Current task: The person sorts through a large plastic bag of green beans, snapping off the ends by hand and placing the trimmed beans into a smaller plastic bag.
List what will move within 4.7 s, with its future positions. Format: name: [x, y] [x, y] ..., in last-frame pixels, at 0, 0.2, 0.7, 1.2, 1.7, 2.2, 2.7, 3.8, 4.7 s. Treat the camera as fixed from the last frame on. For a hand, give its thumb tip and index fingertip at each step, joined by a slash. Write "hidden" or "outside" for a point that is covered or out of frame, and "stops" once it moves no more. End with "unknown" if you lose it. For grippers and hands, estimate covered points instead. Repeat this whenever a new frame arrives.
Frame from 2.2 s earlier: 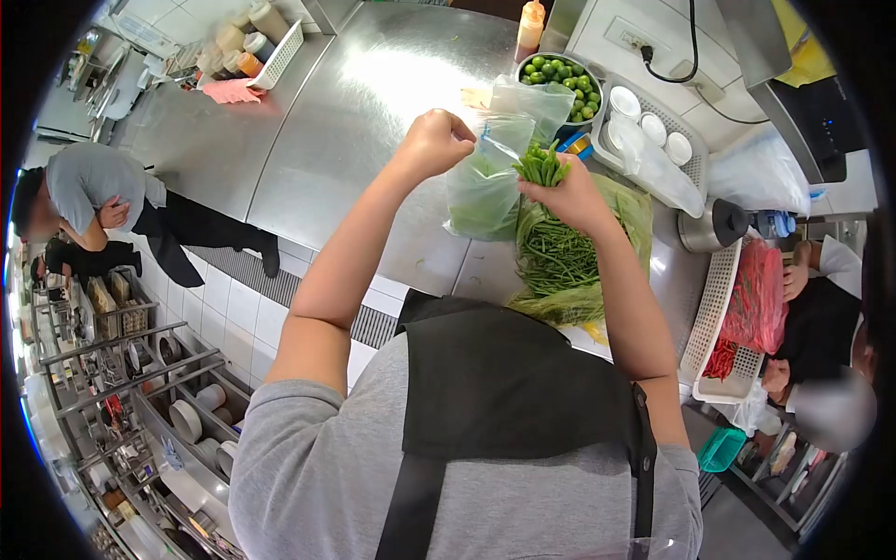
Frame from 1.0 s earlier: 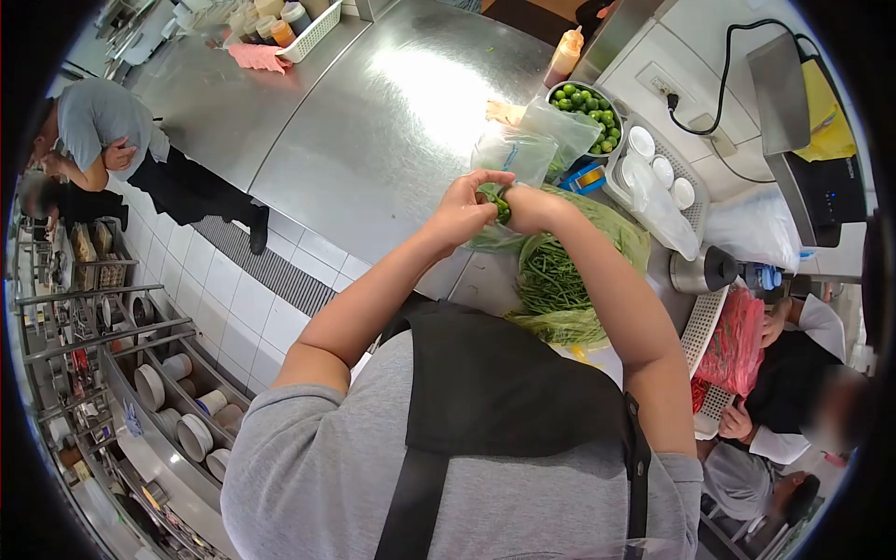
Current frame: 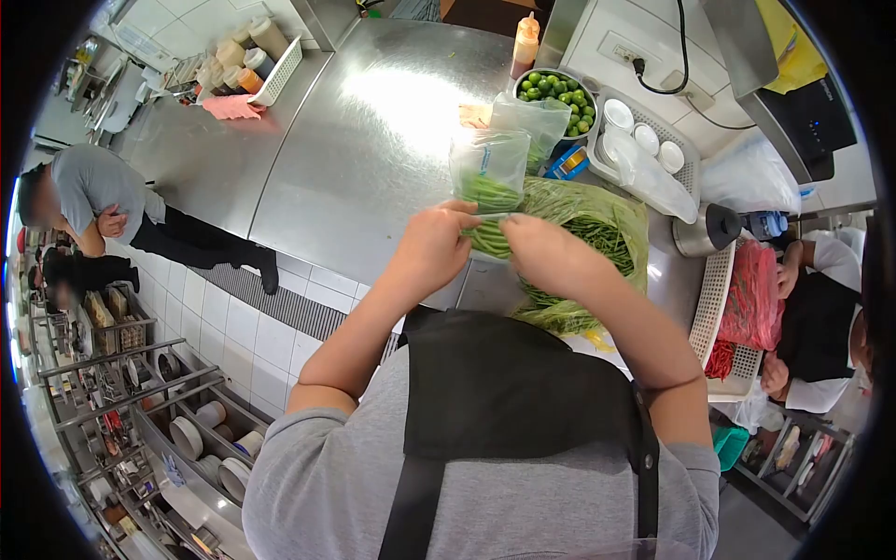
small clear plastic bag of green beans: [487, 235] [493, 231] [485, 227] [411, 180] [489, 113] [478, 109] stops
left hand: [461, 237]/[477, 226] [459, 231]/[481, 206] [465, 216]/[456, 175] [394, 163]/[399, 160] [468, 105]/[470, 101] [483, 105]/[470, 82] [542, 226]/[564, 197] [541, 235]/[548, 227] [567, 242]/[567, 235]
right hand: [522, 267]/[518, 248] [530, 261]/[530, 249] [522, 255]/[524, 248] [572, 250]/[572, 234] [578, 267]/[578, 256] [603, 230]/[600, 212] [589, 234]/[588, 211] [589, 256]/[591, 233] [588, 244]/[592, 240]

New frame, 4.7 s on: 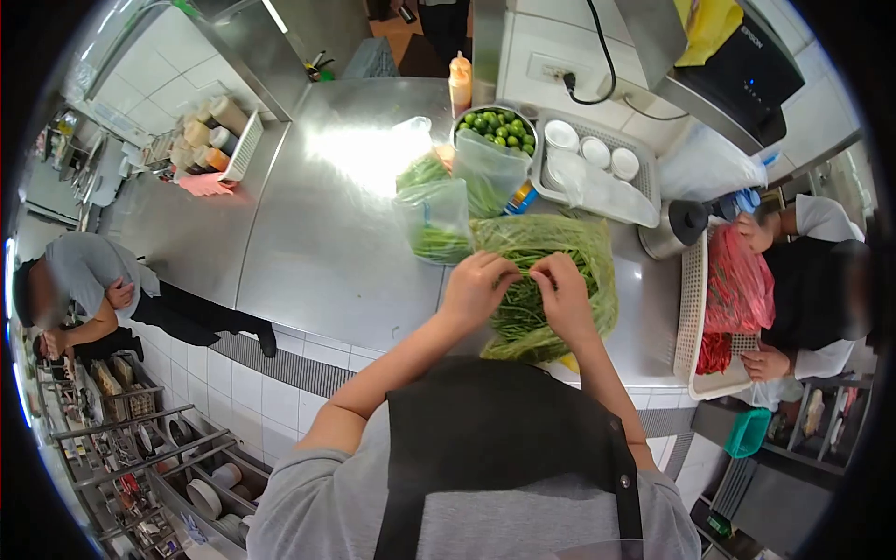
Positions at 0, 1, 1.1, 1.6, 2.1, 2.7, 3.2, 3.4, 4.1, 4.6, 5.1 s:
bunch of trimmed green beans: [521, 273] [482, 258] [496, 264] [476, 255] [495, 264] [502, 285] [510, 284] [487, 263] [476, 252] [476, 252] [488, 259]
left hand: [513, 277]/[511, 271] [482, 246]/[473, 246] [486, 252]/[476, 252] [476, 241]/[480, 236] [507, 274]/[504, 251] [518, 301]/[515, 301] [504, 296]/[511, 284] [488, 277]/[496, 262] [480, 249]/[481, 251] [475, 244]/[476, 252] [484, 246]/[486, 256]
right hand: [535, 276]/[538, 270] [521, 281]/[523, 277] [529, 273]/[531, 274] [524, 286]/[534, 284] [517, 263]/[515, 247] [529, 278]/[527, 263] [537, 280]/[533, 283] [548, 283]/[540, 289] [514, 300]/[515, 300] [528, 289]/[522, 297] [511, 294]/[506, 296]

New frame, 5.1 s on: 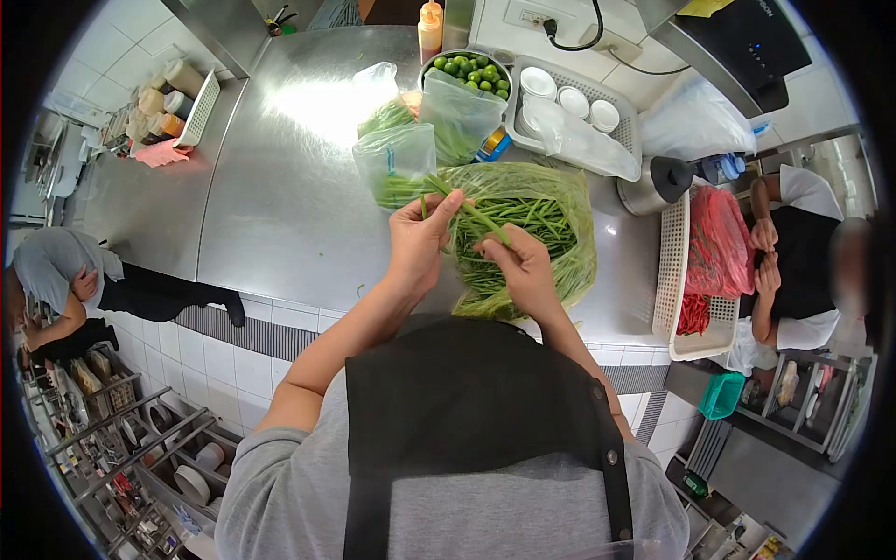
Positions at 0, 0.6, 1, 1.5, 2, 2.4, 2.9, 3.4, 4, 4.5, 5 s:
bunch of trimmed green beans: [459, 207] [461, 232] [451, 218] [427, 207] [417, 214] [443, 243] [455, 224] [406, 208] [420, 232] [426, 234] [468, 226]
left hand: [455, 193]/[457, 204] [453, 205]/[466, 205] [496, 235]/[494, 223] [471, 202]/[473, 201] [437, 195]/[444, 194] [448, 223]/[458, 223] [490, 242]/[485, 229] [438, 188]/[449, 192] [423, 195]/[421, 219] [436, 204]/[451, 227] [489, 231]/[493, 217]
right hand: [485, 246]/[480, 248] [528, 222]/[534, 220] [516, 224]/[513, 215] [518, 243]/[519, 233] [493, 234]/[496, 230] [500, 225]/[503, 217] [492, 218]/[492, 214] [483, 241]/[485, 227] [472, 282]/[466, 273] [517, 205]/[516, 197] [518, 212]/[516, 205]

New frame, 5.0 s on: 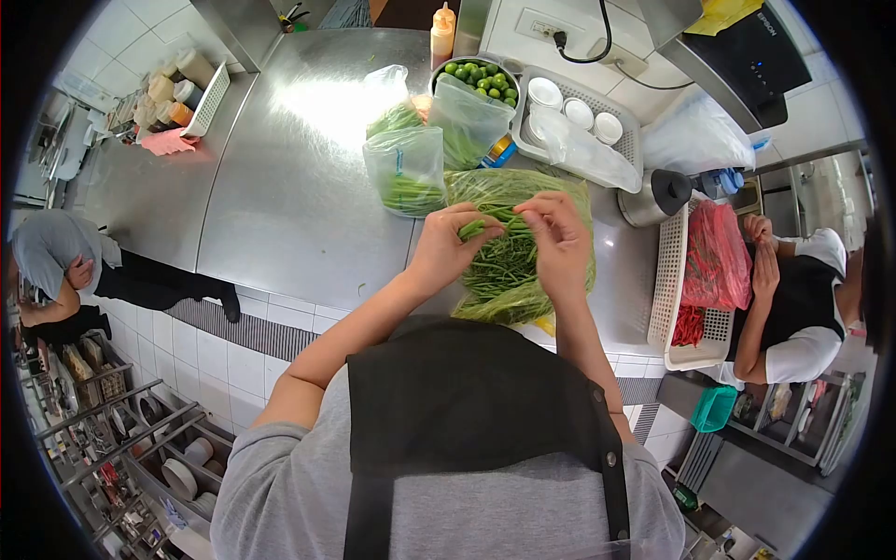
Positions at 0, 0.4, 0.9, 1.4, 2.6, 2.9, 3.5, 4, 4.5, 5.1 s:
bunch of trimmed green beans: [473, 228] [463, 227] [423, 201] [422, 203] [461, 228] [484, 225] [418, 203] [426, 219] [435, 223] [464, 224]
left hand: [494, 234]/[498, 220] [502, 236]/[504, 229] [458, 192]/[463, 194] [451, 191]/[455, 192] [498, 236]/[497, 222] [513, 237]/[509, 226] [450, 189]/[459, 183] [438, 191]/[450, 190] [450, 193]/[464, 203] [484, 236]/[474, 234]
right hand: [524, 216]/[522, 210] [510, 219]/[507, 214] [532, 251]/[532, 246] [470, 255]/[472, 250] [513, 213]/[516, 210] [516, 218]/[519, 211] [509, 245]/[507, 239] [541, 219]/[543, 215] [511, 232]/[509, 228] [521, 219]/[529, 221]

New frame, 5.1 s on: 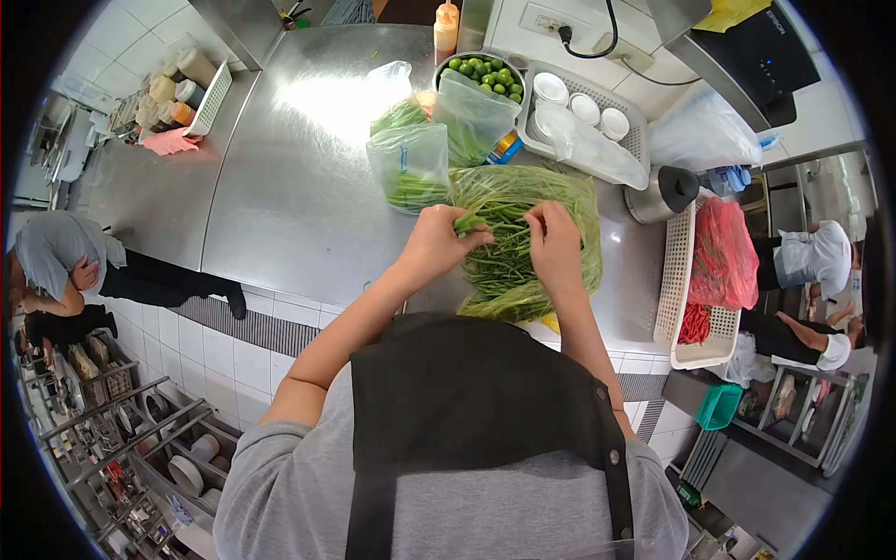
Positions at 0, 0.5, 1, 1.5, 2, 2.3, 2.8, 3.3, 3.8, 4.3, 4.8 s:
bunch of trimmed green beans: [469, 223] [423, 202] [419, 204] [442, 220] [480, 224] [474, 223] [418, 201] [420, 216] [474, 223] [425, 201] [412, 203]
left hand: [490, 235]/[480, 232] [456, 185]/[456, 190] [441, 188]/[449, 186] [469, 214]/[474, 217] [509, 231]/[506, 217] [503, 227]/[502, 219] [446, 175]/[445, 177] [423, 181]/[429, 193] [489, 228]/[490, 210] [464, 184]/[464, 186] [437, 176]/[434, 182]
right hand: [527, 217]/[535, 219] [475, 238]/[479, 235] [495, 254]/[505, 258] [554, 217]/[547, 211] [518, 227]/[519, 214] [527, 230]/[526, 221] [476, 245]/[482, 226] [505, 246]/[505, 245] [512, 226]/[516, 227] [529, 222]/[528, 236] [507, 227]/[501, 228]

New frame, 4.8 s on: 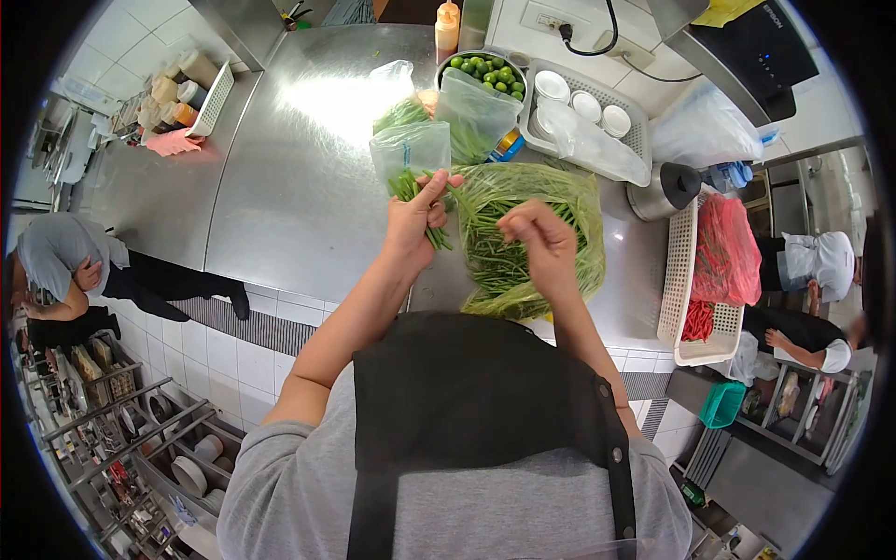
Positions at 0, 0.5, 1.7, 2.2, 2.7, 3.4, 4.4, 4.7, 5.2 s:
bunch of trimmed green beans: [416, 200] [430, 217] [418, 198] [423, 217] [433, 213] [434, 201] [428, 224] [441, 219] [427, 202]
left hand: [440, 173]/[437, 179] [435, 179]/[432, 204] [445, 174]/[445, 176] [428, 182]/[439, 189] [460, 194]/[465, 199] [466, 183]/[471, 182] [433, 189]/[444, 205] [470, 215]/[468, 217] [462, 188]/[463, 185]
right hand: [511, 222]/[505, 224] [482, 233]/[479, 218] [483, 242]/[483, 237] [546, 202]/[540, 191] [493, 204]/[498, 200] [497, 223]/[500, 234] [467, 233]/[474, 225] [485, 212]/[485, 212] [475, 226]/[475, 231]

